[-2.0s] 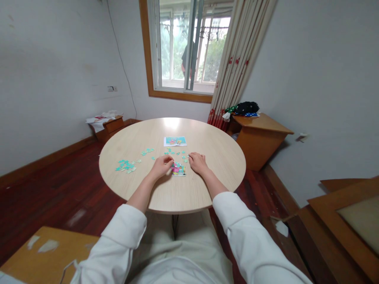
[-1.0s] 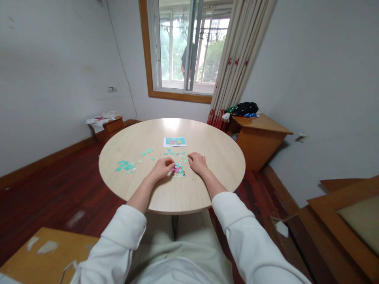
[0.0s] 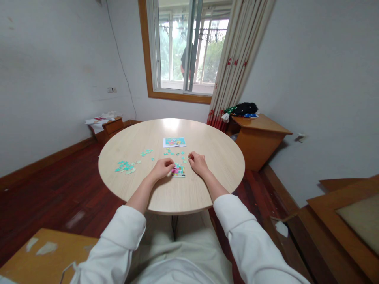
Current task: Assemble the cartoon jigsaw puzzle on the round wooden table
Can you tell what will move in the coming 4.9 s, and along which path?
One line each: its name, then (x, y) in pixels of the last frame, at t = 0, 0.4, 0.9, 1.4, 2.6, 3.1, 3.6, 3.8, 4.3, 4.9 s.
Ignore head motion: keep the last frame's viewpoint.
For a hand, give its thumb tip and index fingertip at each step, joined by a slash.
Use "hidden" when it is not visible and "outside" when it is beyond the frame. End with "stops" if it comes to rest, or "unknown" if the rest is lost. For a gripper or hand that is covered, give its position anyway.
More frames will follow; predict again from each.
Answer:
small turquoise puzzle piece: (189, 159) (202, 151) (203, 152) (202, 152) (181, 165) stops
right hand: (190, 159)/(188, 158) (201, 152)/(200, 151) (201, 151)/(201, 151) (199, 153)/(201, 151) (181, 163)/(183, 163) stops

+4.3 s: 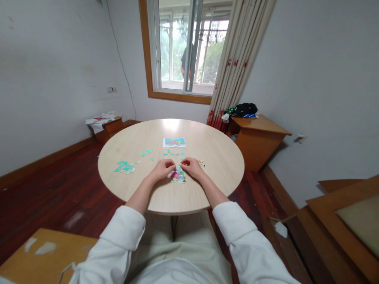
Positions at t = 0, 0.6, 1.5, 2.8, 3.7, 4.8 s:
left hand: (175, 167)/(175, 169) (175, 167)/(175, 170) (175, 167)/(175, 170) (176, 167)/(175, 170) (167, 160)/(168, 163) (167, 160)/(168, 163)
right hand: (180, 166)/(181, 165) (181, 166)/(181, 165) (181, 167)/(181, 167) (193, 156)/(193, 156) (188, 161)/(184, 160) (186, 159)/(185, 165)

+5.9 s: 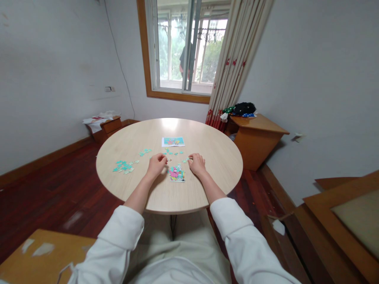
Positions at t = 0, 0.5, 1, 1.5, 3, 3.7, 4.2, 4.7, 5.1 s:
small turquoise puzzle piece: (189, 159) (189, 159) (190, 156) (196, 153) (184, 161) (181, 164) stops
left hand: (165, 159)/(166, 162) (166, 160)/(167, 162) (166, 159)/(167, 162) (166, 160)/(166, 162) (174, 166)/(174, 165) (174, 170)/(179, 168) stops
right hand: (189, 160)/(189, 158) (189, 160)/(189, 158) (189, 156)/(189, 155) (195, 152)/(195, 153) (183, 162)/(185, 161) (182, 164)/(182, 165) stops

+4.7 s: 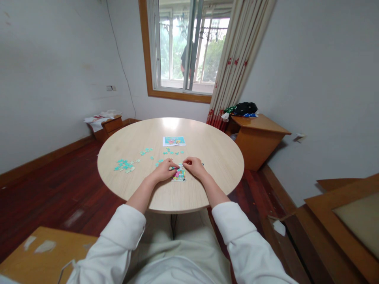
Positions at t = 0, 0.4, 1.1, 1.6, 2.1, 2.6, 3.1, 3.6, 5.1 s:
left hand: (175, 170)/(180, 168) (175, 171)/(181, 168) (176, 170)/(180, 166) (179, 172)/(181, 167) (178, 171)/(179, 166) (178, 171)/(179, 166) (177, 171)/(179, 166) (177, 171)/(179, 166) (160, 156)/(164, 157)
right hand: (184, 164)/(183, 165) (183, 164)/(183, 165) (183, 164)/(183, 166) (192, 156)/(190, 158) (194, 158)/(189, 157) (187, 162)/(185, 160) (186, 162)/(185, 161) (187, 160)/(186, 162) (192, 158)/(190, 159)

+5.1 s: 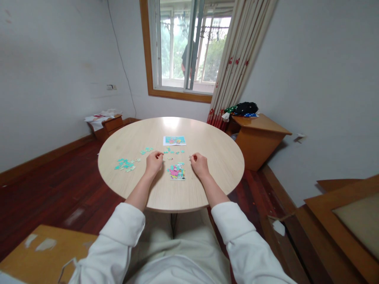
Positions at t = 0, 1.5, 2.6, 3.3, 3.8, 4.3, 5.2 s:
left hand: (161, 156)/(164, 156) (162, 153)/(162, 153) (155, 150)/(150, 155) (143, 151)/(140, 157) stops
right hand: (193, 157)/(190, 158) (182, 166)/(181, 163) (205, 148)/(207, 151) (218, 152)/(221, 158) (217, 151)/(220, 157) (218, 146)/(217, 154) (219, 145)/(216, 154)

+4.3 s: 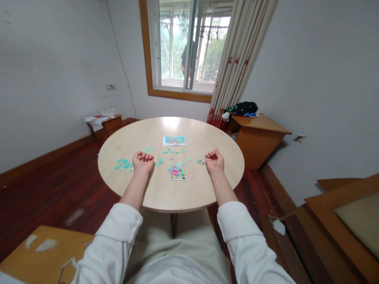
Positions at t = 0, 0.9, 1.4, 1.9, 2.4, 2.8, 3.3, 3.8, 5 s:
small turquoise puzzle piece: (195, 162) (195, 162) (195, 162) (195, 162) (195, 162) (195, 162) (196, 160) (202, 151) (191, 157)
right hand: (218, 146)/(217, 154) (219, 145)/(216, 154) (216, 144)/(216, 155) (199, 152)/(204, 159) (196, 160)/(197, 161) (194, 162)/(196, 161) (195, 162)/(196, 161) (200, 152)/(201, 151) (189, 157)/(192, 158)

